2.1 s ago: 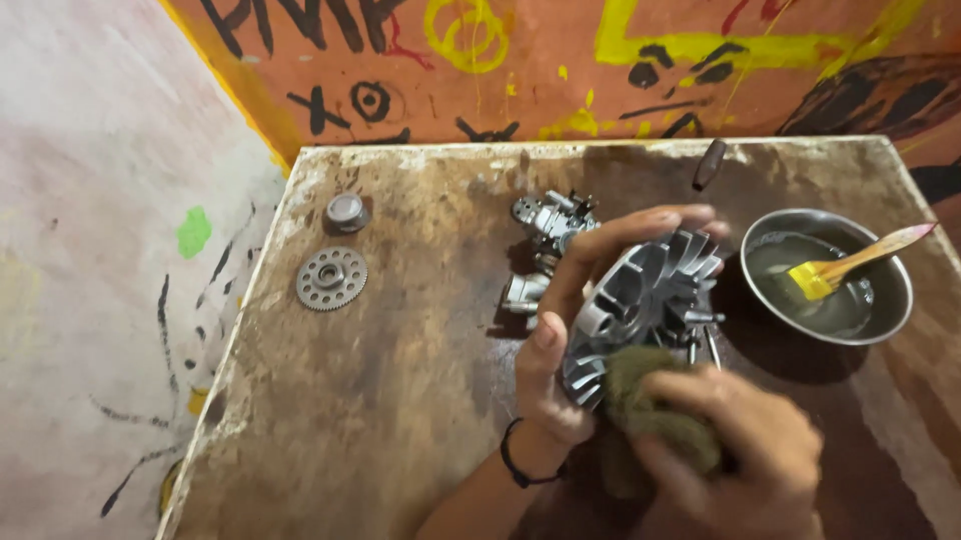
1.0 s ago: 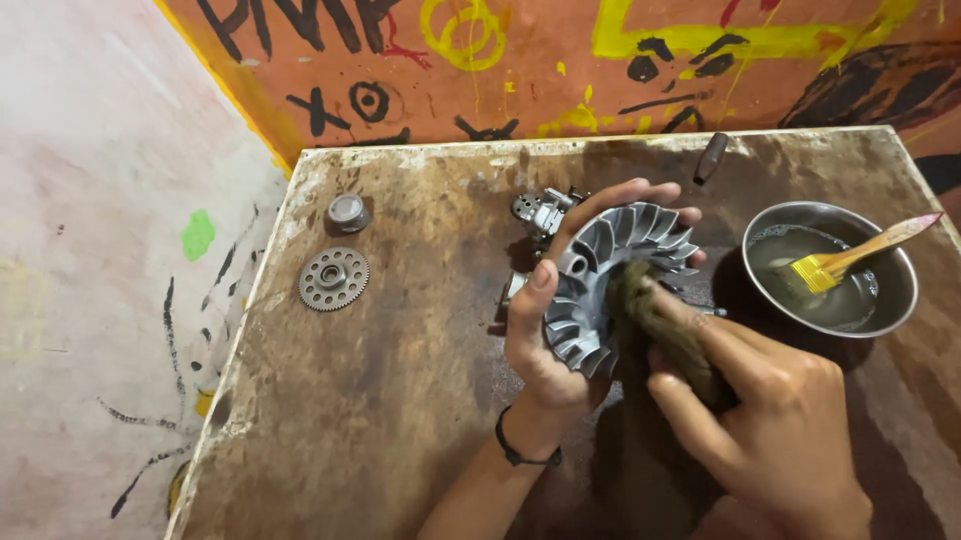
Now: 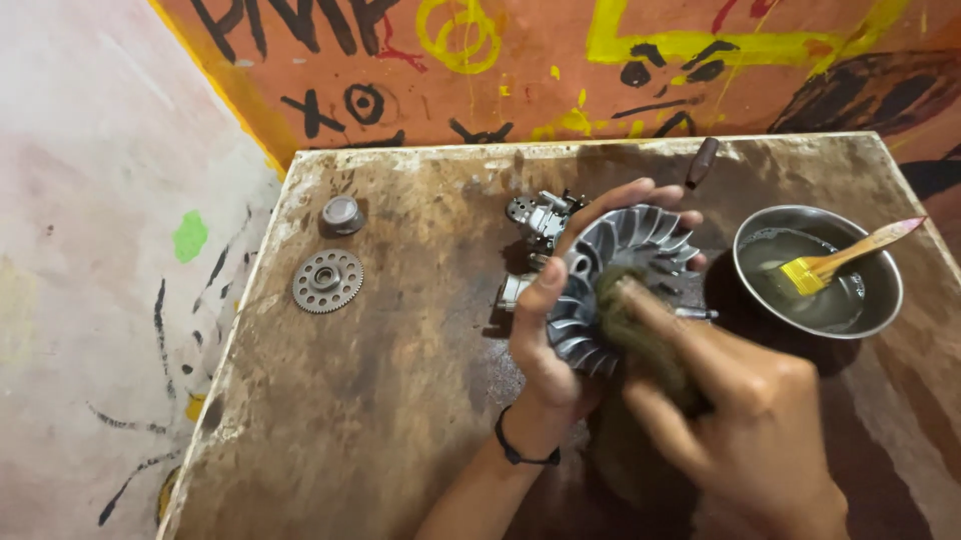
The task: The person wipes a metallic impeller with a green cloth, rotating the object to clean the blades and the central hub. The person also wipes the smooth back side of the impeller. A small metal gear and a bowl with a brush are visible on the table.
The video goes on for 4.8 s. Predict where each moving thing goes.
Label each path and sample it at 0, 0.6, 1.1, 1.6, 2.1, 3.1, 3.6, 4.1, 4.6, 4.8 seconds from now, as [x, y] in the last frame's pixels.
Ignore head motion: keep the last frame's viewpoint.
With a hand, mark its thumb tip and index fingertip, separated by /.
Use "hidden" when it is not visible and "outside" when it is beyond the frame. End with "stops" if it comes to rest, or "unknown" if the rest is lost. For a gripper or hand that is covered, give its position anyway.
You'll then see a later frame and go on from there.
dark green cloth: [643, 368] [668, 362] [653, 360] [651, 355] [652, 350] [634, 377] [664, 350] [652, 355] [653, 374] [640, 382]
left hand: [553, 261]/[639, 203] [542, 257]/[646, 192] [521, 258]/[631, 192] [536, 266]/[635, 193] [539, 273]/[643, 193] [545, 268]/[656, 194] [539, 264]/[619, 187] [554, 274]/[631, 193] stops
right hand: [637, 385]/[627, 293] [661, 360]/[670, 270] [649, 370]/[649, 272] [639, 358]/[652, 260] [637, 348]/[652, 262] [621, 402]/[616, 307] [656, 362]/[674, 276] [647, 378]/[645, 278] [655, 400]/[634, 302] [638, 415]/[617, 315]

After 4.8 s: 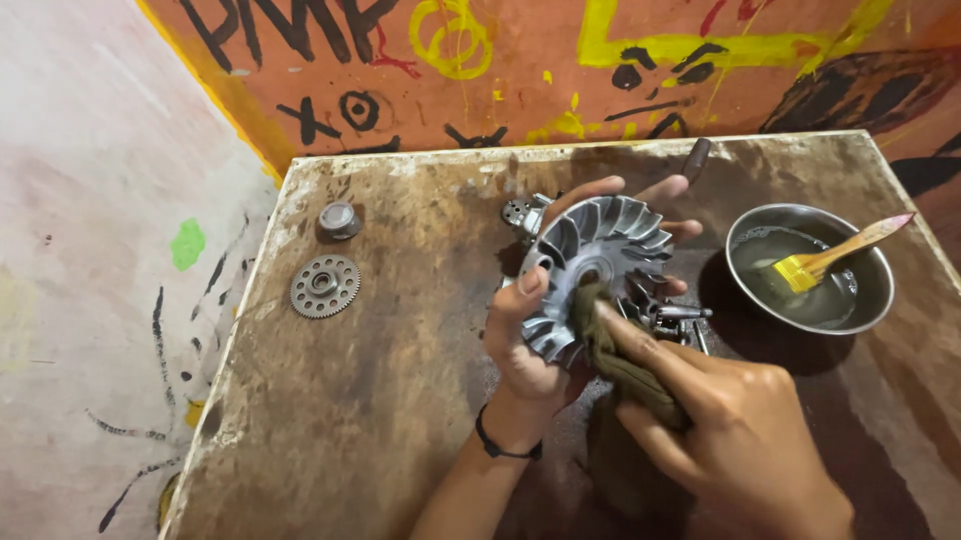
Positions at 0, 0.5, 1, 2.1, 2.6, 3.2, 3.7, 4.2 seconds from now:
silver finned metal impeller: [592, 278] [578, 273] [578, 270] [587, 274] [556, 267] [580, 267] [543, 257] [575, 267]
dark green cloth: [628, 382] [634, 371] [630, 388] [614, 364] [601, 376] [623, 351] [658, 376] [624, 348]
left hand: [532, 276]/[614, 198] [503, 268]/[592, 178] [503, 264]/[592, 191] [525, 274]/[599, 185] [484, 272]/[564, 171] [512, 263]/[584, 185] [456, 243]/[534, 172] [513, 265]/[579, 172]
right hand: [627, 415]/[604, 315] [629, 389]/[626, 292] [628, 414]/[611, 300] [603, 392]/[598, 279] [593, 414]/[590, 300] [609, 372]/[610, 257] [662, 414]/[662, 305] [618, 377]/[613, 258]

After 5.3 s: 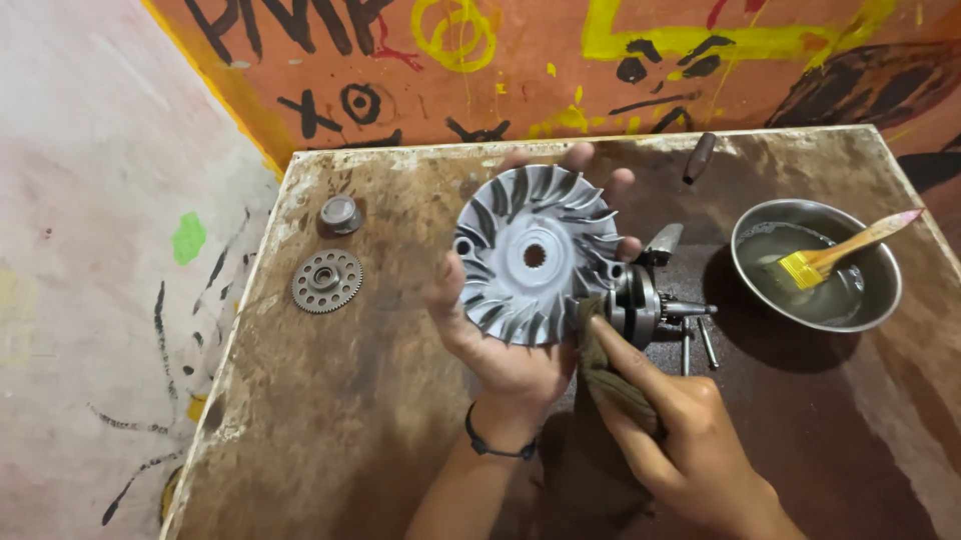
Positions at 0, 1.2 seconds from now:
silver finned metal impeller: [536, 255] [620, 284]
dark green cloth: [604, 402] [630, 385]
left hand: [447, 255]/[526, 171] [569, 296]/[650, 216]
right hand: [609, 408]/[598, 318] [647, 425]/[616, 336]

